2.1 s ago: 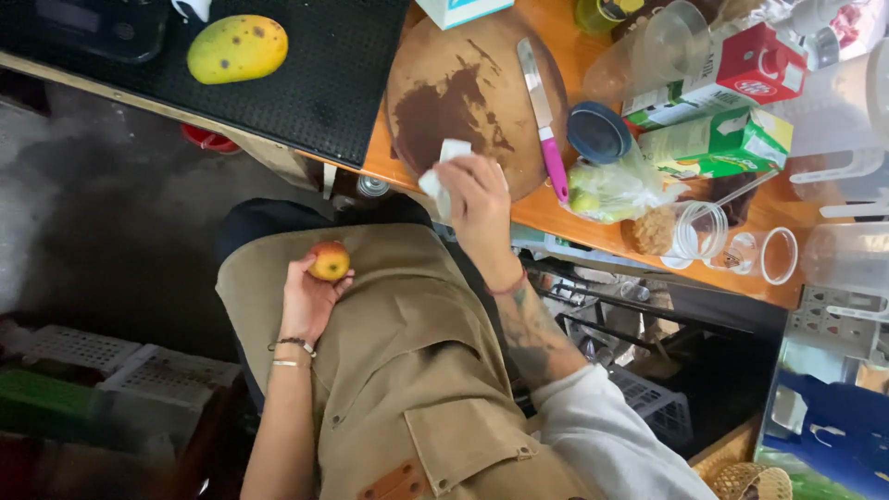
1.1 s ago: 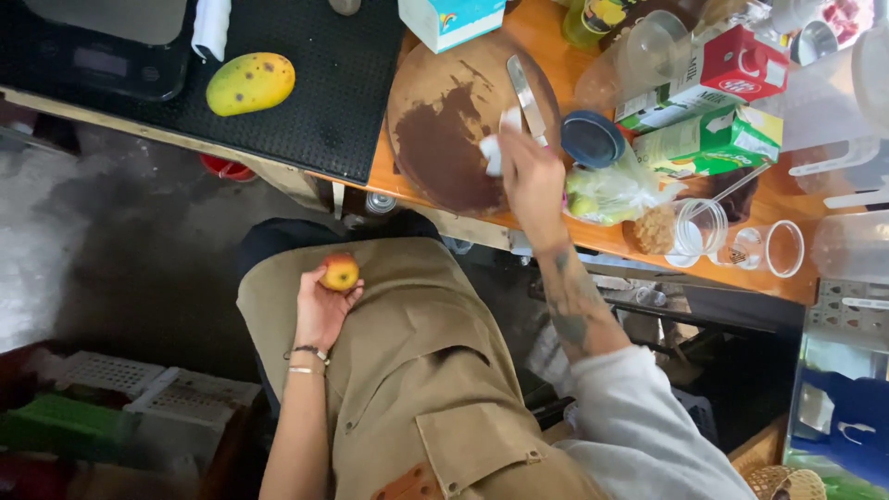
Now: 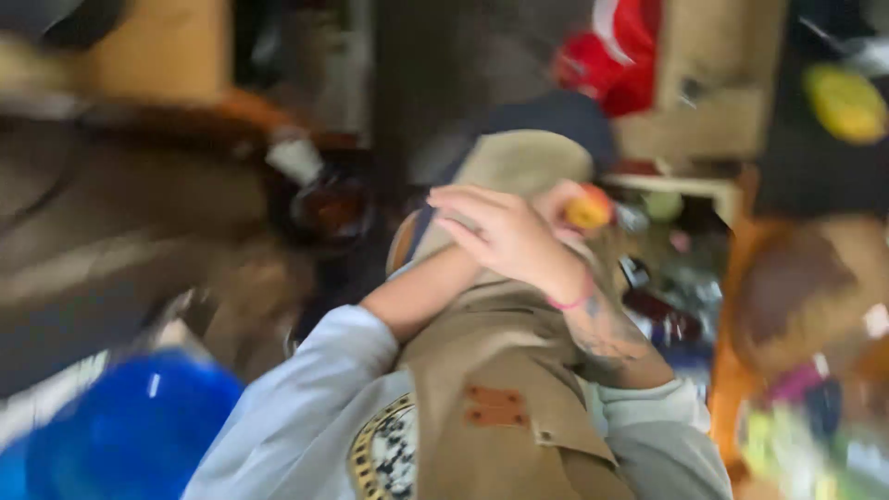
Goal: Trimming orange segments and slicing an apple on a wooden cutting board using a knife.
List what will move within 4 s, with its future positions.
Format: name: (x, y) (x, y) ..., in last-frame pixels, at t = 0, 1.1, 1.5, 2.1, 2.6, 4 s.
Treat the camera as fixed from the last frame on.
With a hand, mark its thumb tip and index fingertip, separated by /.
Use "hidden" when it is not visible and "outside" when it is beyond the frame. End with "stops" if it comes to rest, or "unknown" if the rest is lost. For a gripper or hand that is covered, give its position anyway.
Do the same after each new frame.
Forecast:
red and yellow apple: (588, 208) (632, 205) (644, 180) (617, 152) (631, 154) (643, 183)
knife with purple handle: (813, 364) (812, 215) (822, 227) (787, 254) (779, 253) (816, 229)
left hand: (518, 183)/(543, 188) (640, 236)/(657, 179) (628, 183)/(652, 155) (590, 133)/(645, 162) (604, 133)/(654, 163) (618, 164)/(667, 183)
right hand: (445, 223)/(435, 203) (739, 254)/(775, 249) (747, 270)/(762, 256) (714, 289)/(715, 273) (703, 290)/(704, 272) (732, 272)/(735, 260)

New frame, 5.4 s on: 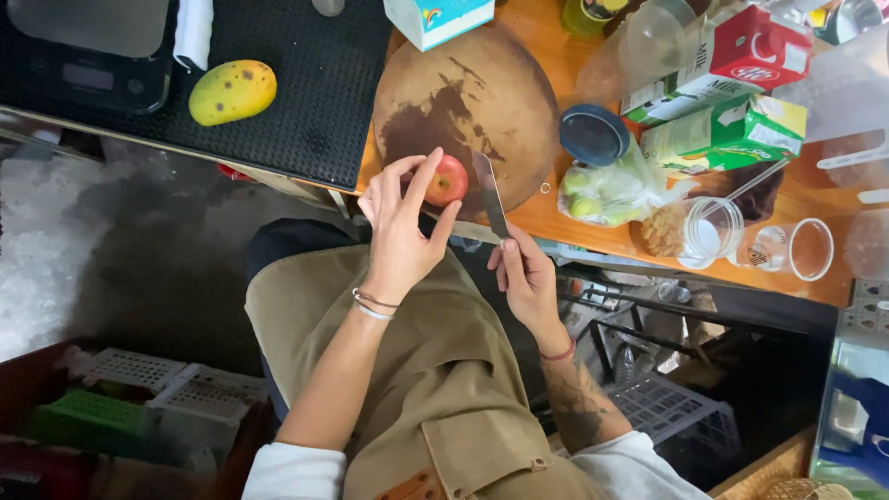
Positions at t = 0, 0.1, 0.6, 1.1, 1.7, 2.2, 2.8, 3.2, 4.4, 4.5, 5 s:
knife with purple handle: (496, 211) (495, 212) (486, 219) (482, 214) (481, 215) (476, 207) (466, 200) (458, 195) (470, 194) (462, 196) (457, 206)
left hand: (461, 203)/(442, 153) (464, 202)/(442, 157) (459, 196)/(441, 156) (468, 198)/(436, 162) (465, 189)/(442, 162) (461, 191)/(440, 166) (461, 193)/(439, 167) (456, 194)/(432, 165) (454, 203)/(418, 159) stops
right hand: (513, 244)/(502, 217) (510, 246)/(498, 219) (496, 247)/(490, 220) (493, 247)/(490, 221) (484, 251)/(484, 249) (483, 242)/(484, 256) (469, 232)/(475, 244) (467, 232)/(477, 245) (480, 229)/(481, 250) (476, 234)/(475, 252) (471, 241)/(476, 261)

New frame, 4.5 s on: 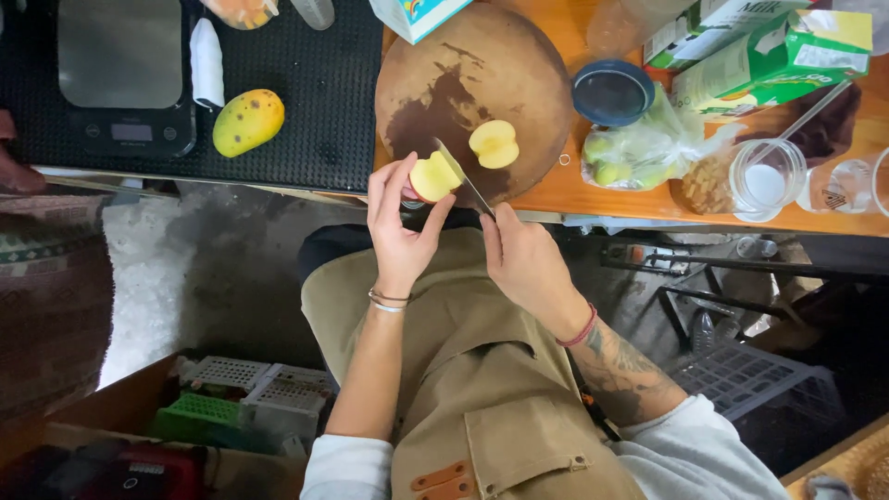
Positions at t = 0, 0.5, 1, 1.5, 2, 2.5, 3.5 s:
red and yellow apple: (435, 176) (436, 179) (433, 178) (433, 178) (414, 192) (423, 168) (422, 167)
knife with purple handle: (469, 186) (466, 196) (460, 193) (456, 191) (457, 184) (453, 187) (436, 175)
left hand: (453, 194)/(415, 159) (454, 198)/(414, 162) (451, 196)/(409, 162) (451, 196)/(411, 161) (428, 209)/(389, 176) (436, 189)/(405, 159) (434, 184)/(404, 151)
right hand: (488, 222)/(490, 240) (484, 230)/(493, 249) (476, 223)/(491, 244) (472, 224)/(488, 239) (473, 219)/(490, 234) (471, 221)/(487, 240) (457, 212)/(472, 230)

